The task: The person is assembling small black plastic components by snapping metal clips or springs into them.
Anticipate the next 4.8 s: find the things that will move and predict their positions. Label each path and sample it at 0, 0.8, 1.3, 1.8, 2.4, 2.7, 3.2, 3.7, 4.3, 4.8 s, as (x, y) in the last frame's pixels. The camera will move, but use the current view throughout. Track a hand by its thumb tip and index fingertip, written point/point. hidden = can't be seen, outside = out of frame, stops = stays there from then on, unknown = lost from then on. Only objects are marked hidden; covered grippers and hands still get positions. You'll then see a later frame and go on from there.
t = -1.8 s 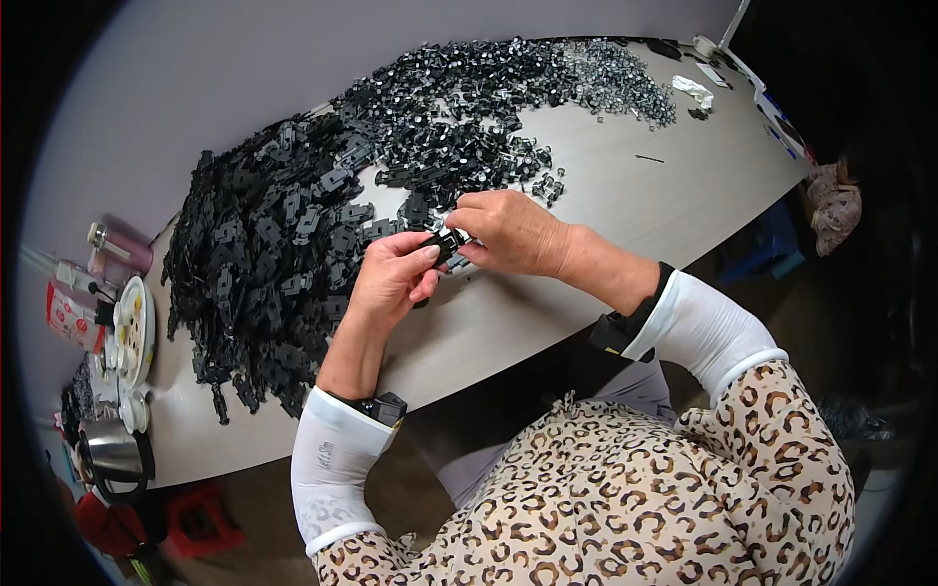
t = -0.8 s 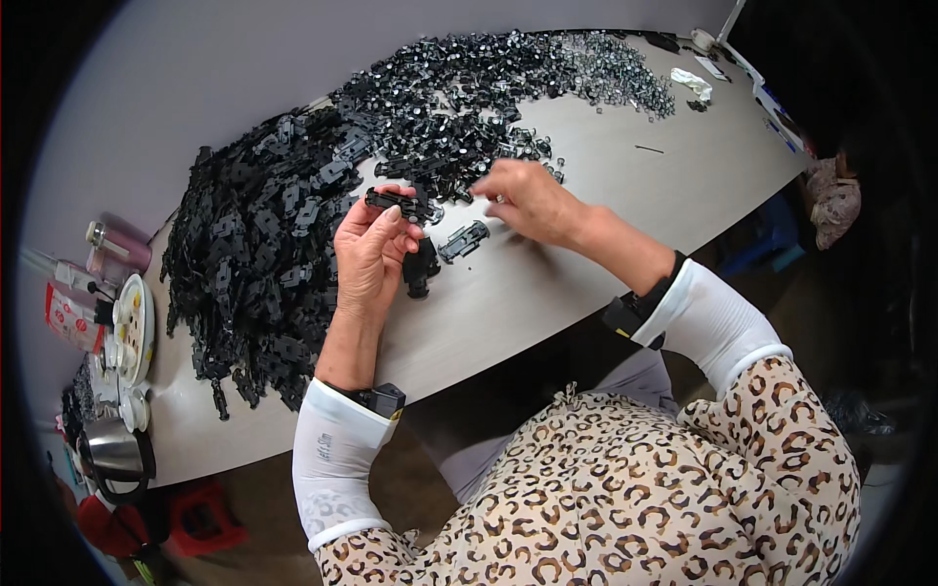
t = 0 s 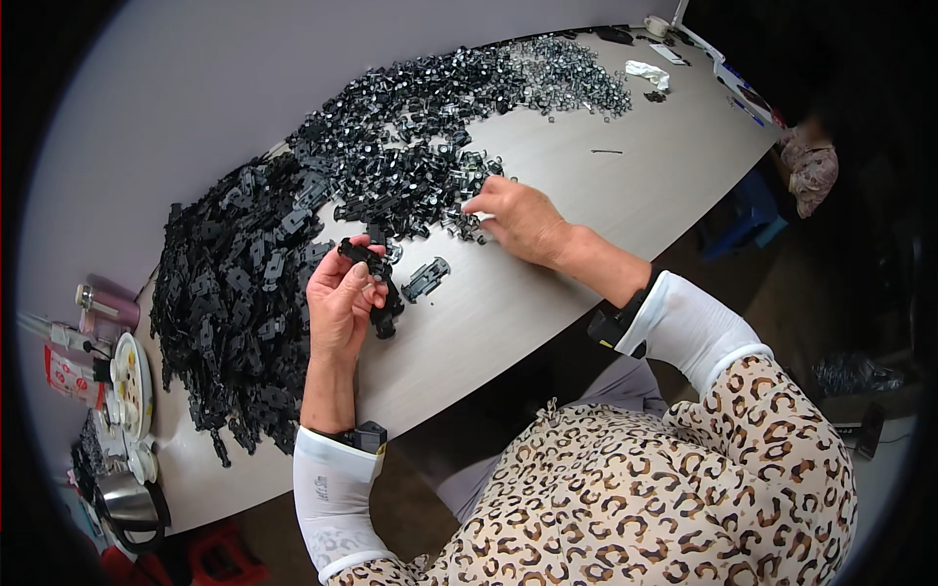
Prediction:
metal spring clip: hidden hidden (459, 270) (465, 282) (391, 261) (388, 261) (383, 260) hidden hidden hidden
left hand: (363, 262)/(365, 238) (377, 273)/(377, 246) (379, 271)/(379, 246) (379, 272)/(375, 239) (405, 283)/(387, 234) (398, 279)/(380, 230) (393, 277)/(371, 226) (369, 263)/(381, 250) (348, 260)/(351, 257) (418, 296)/(404, 277)
right hand: (486, 223)/(479, 224) (460, 221)/(470, 209) (464, 267)/(474, 255) (478, 287)/(490, 270) (410, 266)/(412, 253) (398, 265)/(406, 256) (401, 261)/(415, 254) (386, 264)/(383, 252) (497, 322)/(495, 326) (482, 232)/(480, 232)

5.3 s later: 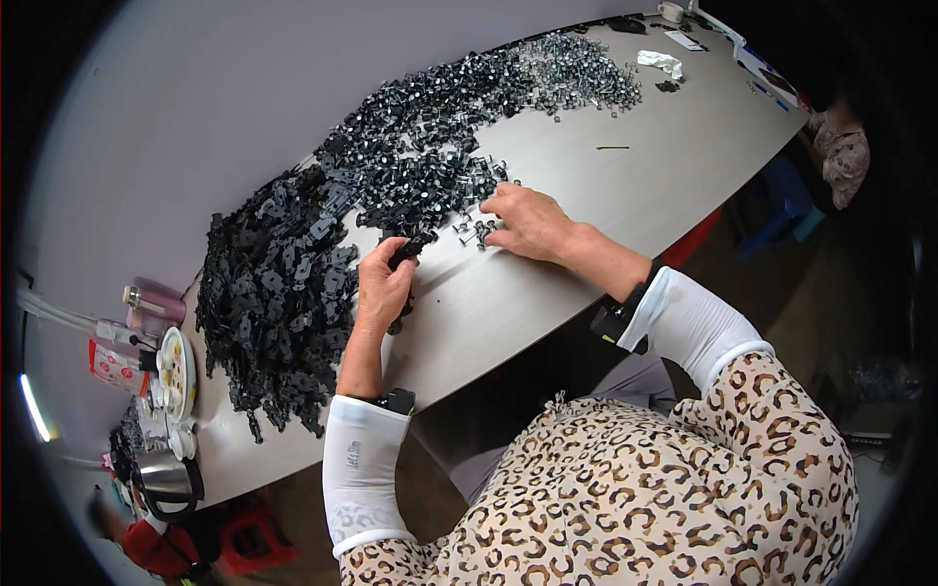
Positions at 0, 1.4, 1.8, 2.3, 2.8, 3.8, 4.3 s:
black plastic plate: (410, 248) (418, 258) (388, 241) (331, 244) (392, 255) (390, 246) (399, 252)
small metal clip: hidden (435, 250) (404, 237) hidden hidden hidden hidden
left hand: (411, 256)/(413, 245) (416, 263)/(426, 253) (379, 238)/(388, 223) (330, 241)/(339, 228) (401, 253)/(408, 244) (425, 255)/(409, 216) (404, 242)/(410, 235)
right hand: (489, 237)/(493, 221) (444, 265)/(427, 243) (411, 240)/(399, 217) (442, 284)/(435, 279) (468, 215)/(471, 214) (410, 243)/(418, 238) (431, 229)/(431, 219)

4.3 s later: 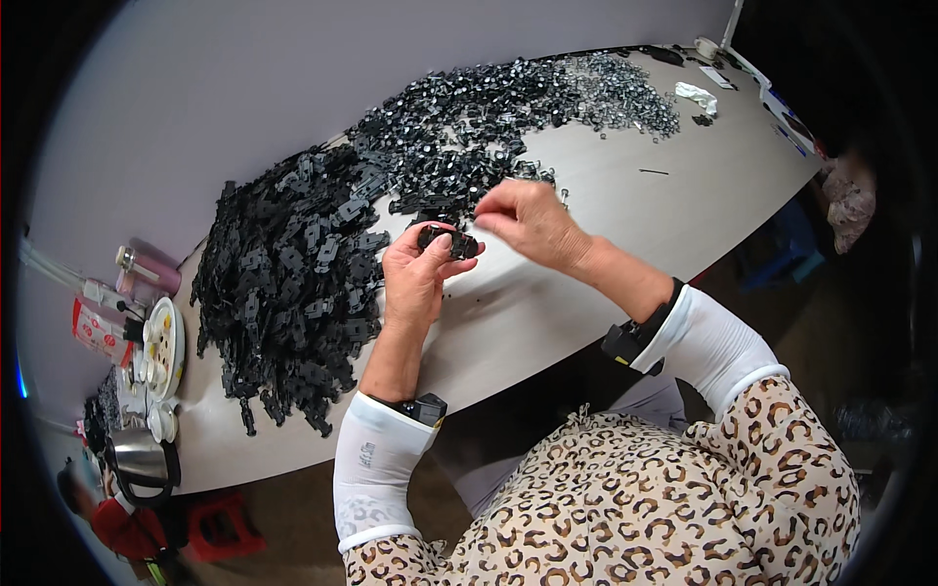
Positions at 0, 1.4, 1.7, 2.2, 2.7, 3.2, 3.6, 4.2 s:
black plastic plate: hidden (435, 257) (455, 256) (430, 237) (443, 256) (468, 259) (457, 248) (429, 239)
small metal clip: hidden hidden (472, 218) (447, 247) (464, 245) (479, 253) hidden hidden
left hand: (447, 234)/(454, 229) (432, 262)/(433, 250) (445, 267)/(450, 247) (428, 238)/(431, 229) (437, 245)/(442, 242) (455, 260)/(461, 251) (458, 256)/(457, 233) (434, 243)/(434, 225)
right hand: (479, 225)/(480, 215) (502, 233)/(525, 216) (479, 222)/(485, 226) (455, 272)/(457, 246) (470, 268)/(464, 240) (489, 272)/(480, 245) (479, 262)/(480, 243) (493, 213)/(495, 207)

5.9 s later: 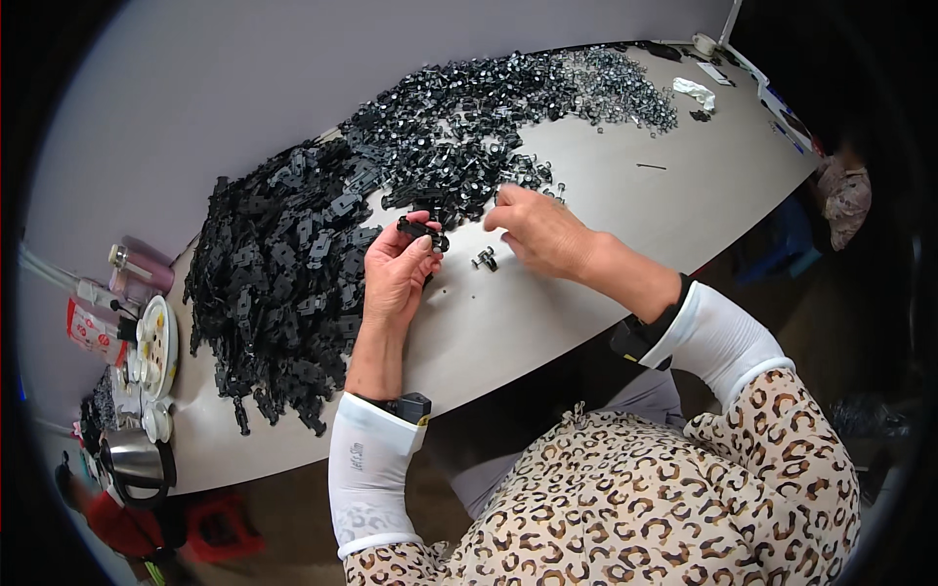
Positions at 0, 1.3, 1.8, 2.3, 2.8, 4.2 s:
black plastic plate: (422, 233) (437, 233) (440, 243) hidden hidden hidden
black plastic plate: hidden hidden hidden (407, 256) (390, 239) (445, 250)
metal spring clip: (485, 259) (443, 233) (453, 246) hidden hidden hidden
left hand: (427, 237)/(426, 213) (457, 249)/(446, 212) (432, 233)/(445, 232) (385, 239)/(381, 232) (388, 240)/(386, 234) (450, 254)/(449, 245)
right hand: (495, 254)/(497, 250) (454, 237)/(460, 227) (463, 232)/(467, 211) (533, 283)/(530, 283) (538, 237)/(536, 225) (477, 247)/(462, 226)

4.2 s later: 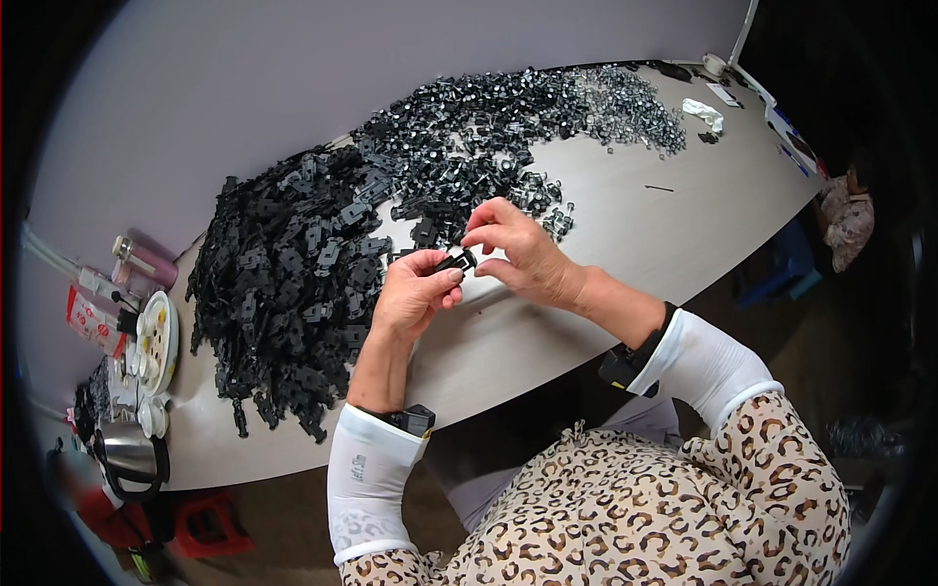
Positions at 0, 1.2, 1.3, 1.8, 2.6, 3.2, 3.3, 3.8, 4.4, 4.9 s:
black plastic plate: hidden hidden hidden hidden hidden hidden hidden hidden (432, 286) (439, 263)
metal spring clip: hidden hidden hidden (503, 260) (464, 247) (458, 255) (456, 254) hidden hidden hidden
left hand: (458, 268)/(456, 259) (439, 249)/(447, 244) (443, 249)/(450, 243) (447, 251)/(454, 241) (457, 261)/(448, 222) (469, 270)/(453, 219) (469, 267)/(455, 221) (447, 252)/(450, 243) (430, 297)/(421, 278) (435, 252)/(433, 250)
right hand: (485, 262)/(471, 241) (538, 192)/(533, 189) (534, 193)/(529, 193) (519, 233)/(510, 229) (479, 247)/(478, 241) (471, 255)/(478, 253) (468, 256)/(471, 250) (481, 261)/(481, 260) (564, 243)/(558, 240) (534, 241)/(542, 236)

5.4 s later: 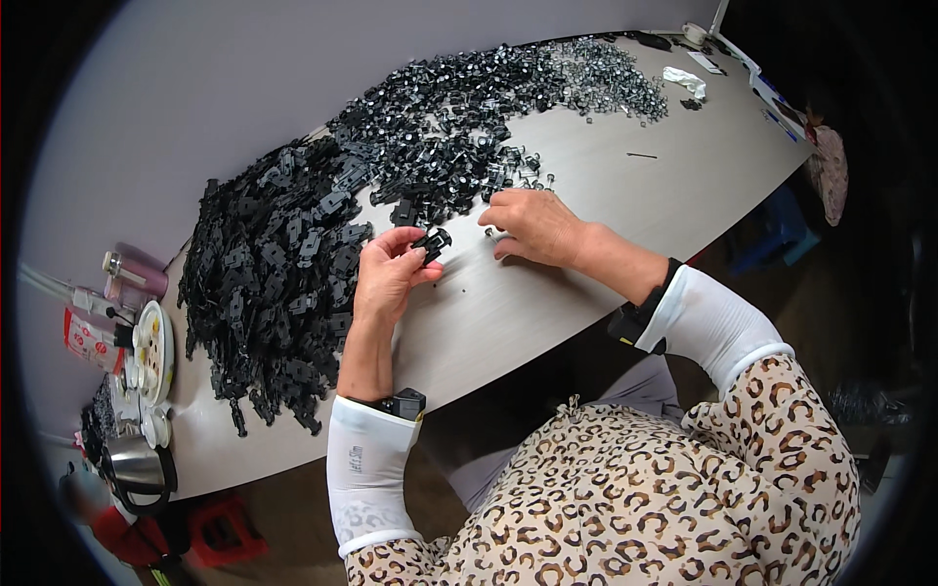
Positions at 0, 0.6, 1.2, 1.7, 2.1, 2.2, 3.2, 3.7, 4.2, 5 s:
black plastic plate: (429, 245) (447, 249) (435, 244) (426, 241) (422, 237) (423, 241) (415, 232) (427, 231) (433, 241) hidden
small metal clip: (490, 231) (459, 243) (449, 250) hidden hidden hidden hidden hidden hidden hidden
metal spring clip: hidden hidden hidden hidden hidden hidden (478, 262) (436, 229) (449, 241) hidden
left hand: (422, 247)/(422, 239) (436, 251)/(442, 246) (439, 249)/(439, 235) (430, 237)/(431, 234) (431, 238)/(426, 233) (431, 240)/(427, 234) (424, 239)/(419, 216) (450, 248)/(437, 206) (430, 233)/(435, 225) (392, 239)/(384, 211)
right hand: (498, 250)/(496, 233) (472, 256)/(458, 234) (460, 252)/(460, 229) (508, 190)/(500, 177) (513, 178)/(506, 180) (514, 176)/(504, 180) (493, 260)/(496, 248) (447, 234)/(457, 229) (449, 219)/(447, 203) (473, 187)/(463, 177)

